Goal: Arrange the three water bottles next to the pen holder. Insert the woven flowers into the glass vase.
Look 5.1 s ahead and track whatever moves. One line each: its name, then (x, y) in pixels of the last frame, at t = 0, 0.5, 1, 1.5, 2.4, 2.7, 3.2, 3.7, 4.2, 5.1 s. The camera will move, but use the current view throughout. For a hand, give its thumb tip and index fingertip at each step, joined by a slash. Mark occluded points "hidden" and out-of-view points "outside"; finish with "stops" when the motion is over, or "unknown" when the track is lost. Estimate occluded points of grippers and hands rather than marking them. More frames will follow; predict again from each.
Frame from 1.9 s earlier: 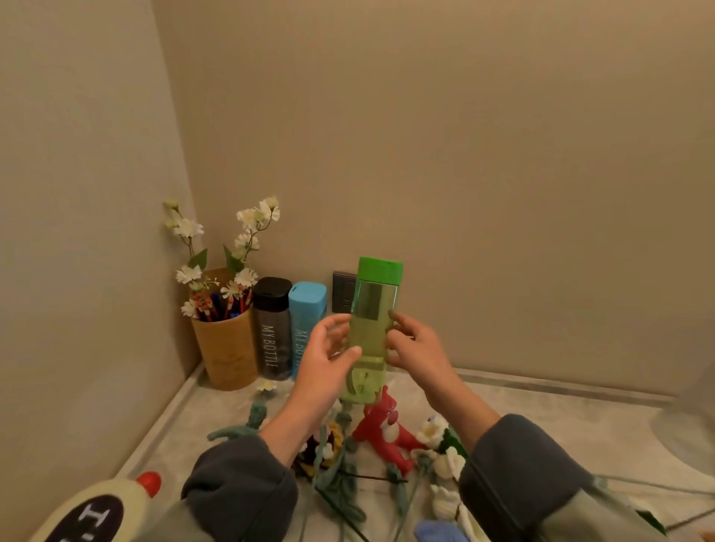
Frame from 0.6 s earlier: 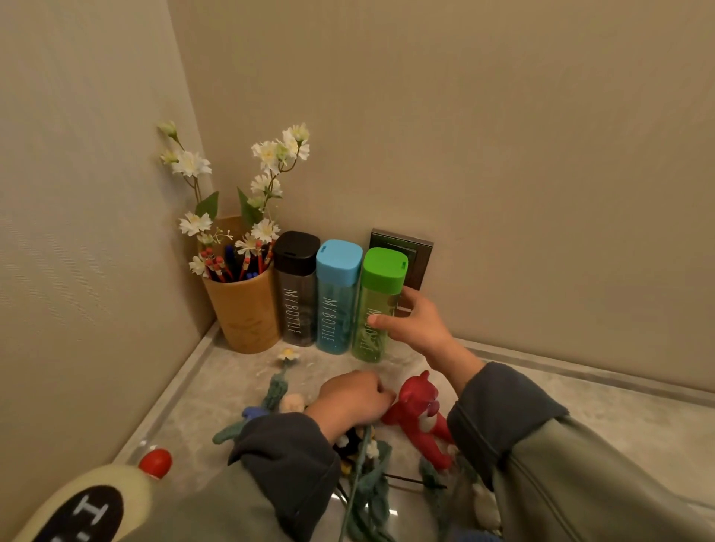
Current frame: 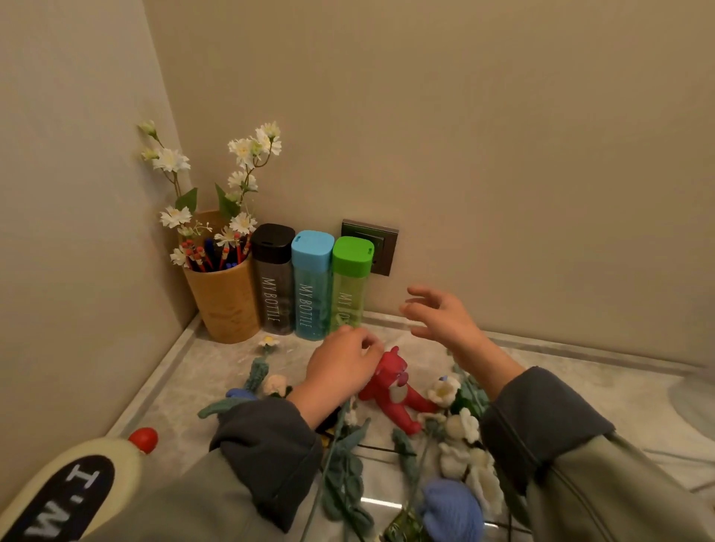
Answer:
woven green eucalyptus sprig: hidden (482, 403) (482, 403) (482, 403) (494, 366) (470, 375) (466, 388) (510, 332) (558, 269) outside
woven blue tulip: (451, 511) (451, 511) (451, 511) (451, 511) (451, 511) (451, 511) outside (545, 386) (641, 289) outside
left hand: (383, 342)/(381, 345) (489, 430)/(499, 420) (642, 521)/(653, 494) (582, 506)/(547, 444) (537, 458)/(513, 418) (504, 516)/(517, 497) outside/(524, 536) (560, 445)/(559, 423) (579, 359)/(590, 362) outside
right hand: (401, 308)/(405, 291) (522, 400)/(514, 384) outside/(707, 496) outside/(709, 519) outside outside outside/(519, 528) (594, 448)/(583, 447) (619, 361)/(610, 357) outside

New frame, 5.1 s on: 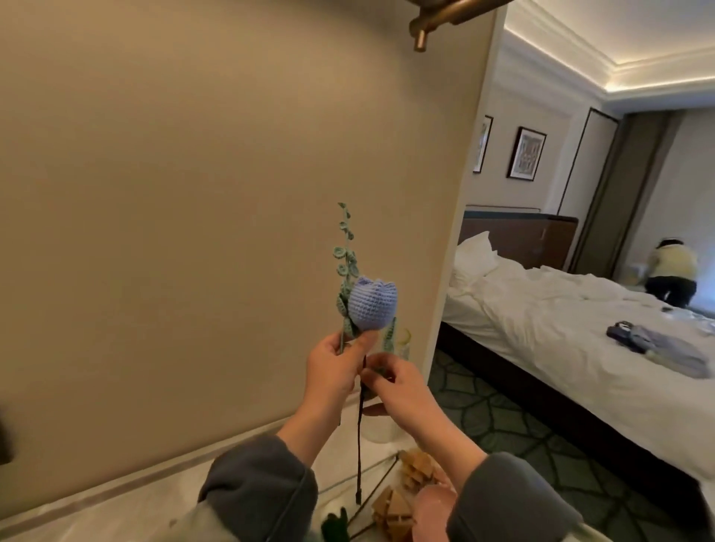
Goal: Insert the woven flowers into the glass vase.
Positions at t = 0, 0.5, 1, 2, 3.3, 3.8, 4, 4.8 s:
woven green eucalyptus sprig: (346, 270) (378, 259) (366, 242) (374, 324) (385, 346) stops
woven blue tulip: (372, 304) (456, 253) (459, 199) (402, 281) (384, 297) stops
woven white rose: hidden hidden hidden hidden (342, 493) (335, 445) (318, 429) (272, 406)
left hand: (373, 332)/(366, 352) (384, 300)/(389, 294) (383, 277)/(390, 271) (377, 330)/(377, 324) (306, 485)/(312, 472) (320, 495)/(330, 496) (324, 480)/(335, 483) (266, 478)/(277, 473)
right hand: (364, 368)/(356, 366) (420, 304)/(417, 307) (430, 243)/(426, 245) (397, 329)/(396, 316) (340, 520)/(353, 511) (328, 478)/(350, 495) (313, 455)/(325, 485) (295, 499)/(281, 498)

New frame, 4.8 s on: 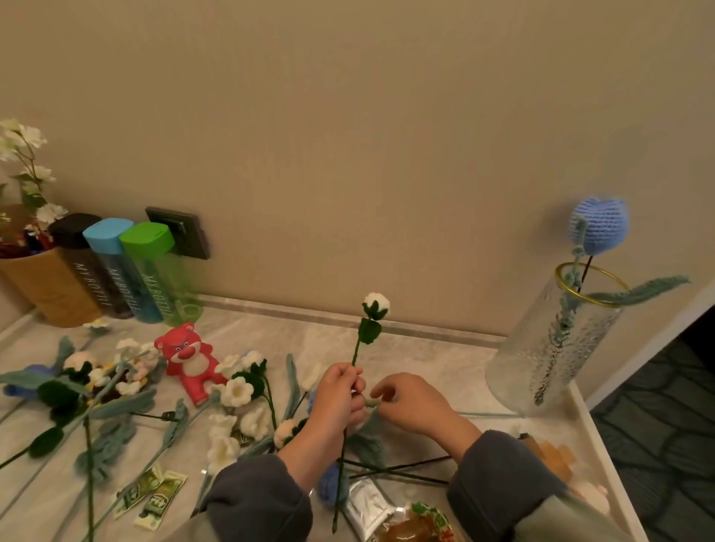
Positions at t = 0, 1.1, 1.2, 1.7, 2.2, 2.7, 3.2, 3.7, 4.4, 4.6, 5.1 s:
woven white rose: (375, 305) (476, 127) (525, 87) outside (657, 85) (543, 193) (557, 231) stops
woven blue forget-me-not cluster: (314, 399) (592, 152) (691, 112) outside outside (647, 229) (673, 219) stops
woven blue rose: (332, 485) (332, 485) (332, 485) (332, 485) (332, 485) (332, 485) (332, 485) (332, 485) (332, 485) (343, 435) (379, 281)
woven peach rose: (286, 434) (286, 434) (286, 434) (286, 434) (286, 434) (286, 434) (286, 434) (286, 434) (289, 426) (291, 384) (347, 233)
left hand: (353, 369)/(364, 371) (483, 254)/(505, 253) (522, 232)/(545, 231) (675, 101)/(706, 97) (616, 199)/(642, 198) (564, 257)/(564, 254) (530, 281)/(518, 267) (394, 374)/(400, 364) (340, 429)/(355, 416) (352, 418)/(371, 412) (412, 332)/(417, 323)
right hand: (377, 403)/(368, 393) (561, 258)/(548, 245) (606, 241)/(589, 227) outside (664, 202)/(649, 187) (649, 250)/(632, 243) (707, 275)/outside (450, 393)/(448, 359) (381, 457)/(378, 452) (388, 419)/(380, 421) (423, 338)/(411, 332)

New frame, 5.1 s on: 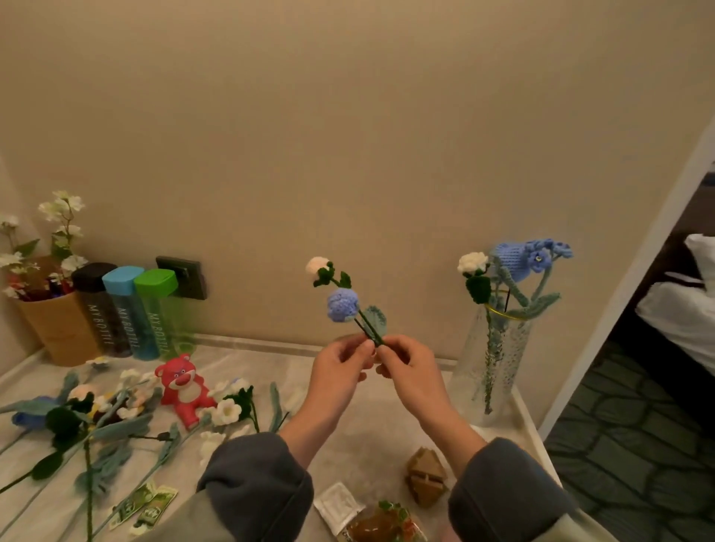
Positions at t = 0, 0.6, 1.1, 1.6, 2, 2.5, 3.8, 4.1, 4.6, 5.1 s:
woven blue rose: (343, 304) (446, 244) (507, 205) (502, 96) (512, 115) (491, 231) (497, 270) stops
woven peach rose: (318, 268) (445, 196) (569, 145) outside (615, 126) (531, 236) (539, 275) stops
woven blue and white rose: (240, 390) (240, 390) (240, 390) (240, 390) (240, 390) (240, 390) (240, 390) (240, 390) (240, 390) (249, 360)
left hand: (369, 342)/(374, 336) (458, 279)/(472, 276) (508, 247)/(527, 245) (509, 144)/(523, 134) (516, 160)/(531, 149) (497, 259)/(508, 256) (286, 347)/(291, 338) (201, 398)/(206, 385) (181, 440)/(183, 418) (184, 414)/(183, 413)
right hand: (379, 348)/(369, 344) (451, 306)/(459, 306) (526, 205)/(519, 214) outside/(687, 115) (592, 188)/(582, 205) (526, 270)/(528, 277) (320, 348)/(313, 335) (248, 395)/(246, 384) (256, 431)/(262, 420) (265, 404)/(266, 404)

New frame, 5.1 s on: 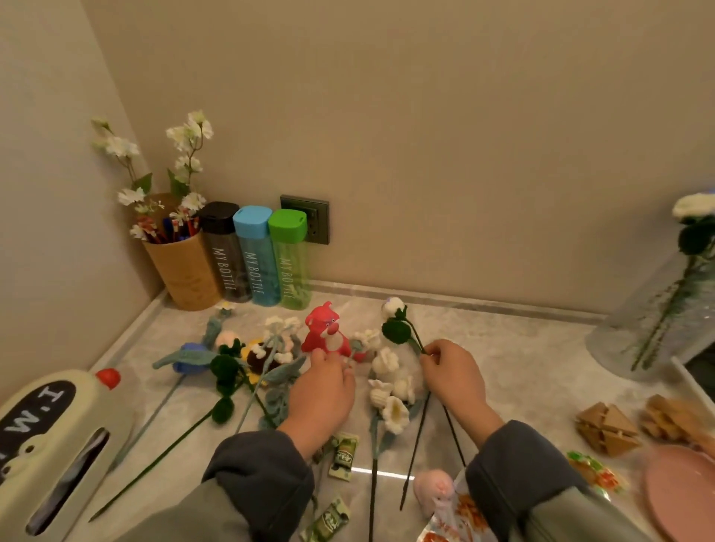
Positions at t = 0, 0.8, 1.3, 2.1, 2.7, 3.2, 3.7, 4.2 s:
woven white daisy: (366, 341) (629, 178) outside outside outside outside stops
woven blue and white rose: (393, 308) outside outside outside outside outside stops
left hand: (350, 363)/(342, 361) (627, 225)/(635, 229) outside outside outside outside (659, 305)/(671, 291) (462, 359)/(476, 343)
right hand: (424, 355)/(420, 354) (684, 223)/(676, 215) outside outside outside outside outside (513, 358)/(510, 349)

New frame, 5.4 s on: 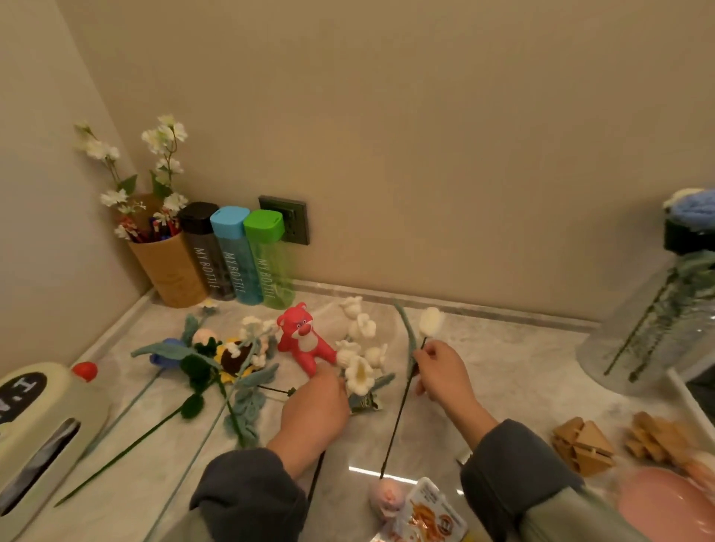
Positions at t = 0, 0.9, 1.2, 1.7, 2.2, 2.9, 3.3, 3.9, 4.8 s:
woven white lily of the valley: (357, 346) outside outside outside outside outside outside outside outside
woven white tulip: (430, 322) outside outside outside outside outside outside outside outside
left hand: (337, 380)/(328, 369) outside outside outside outside outside outside outside outside/(706, 240)
right hand: (418, 351)/(416, 362) outside outside outside outside outside outside outside outside

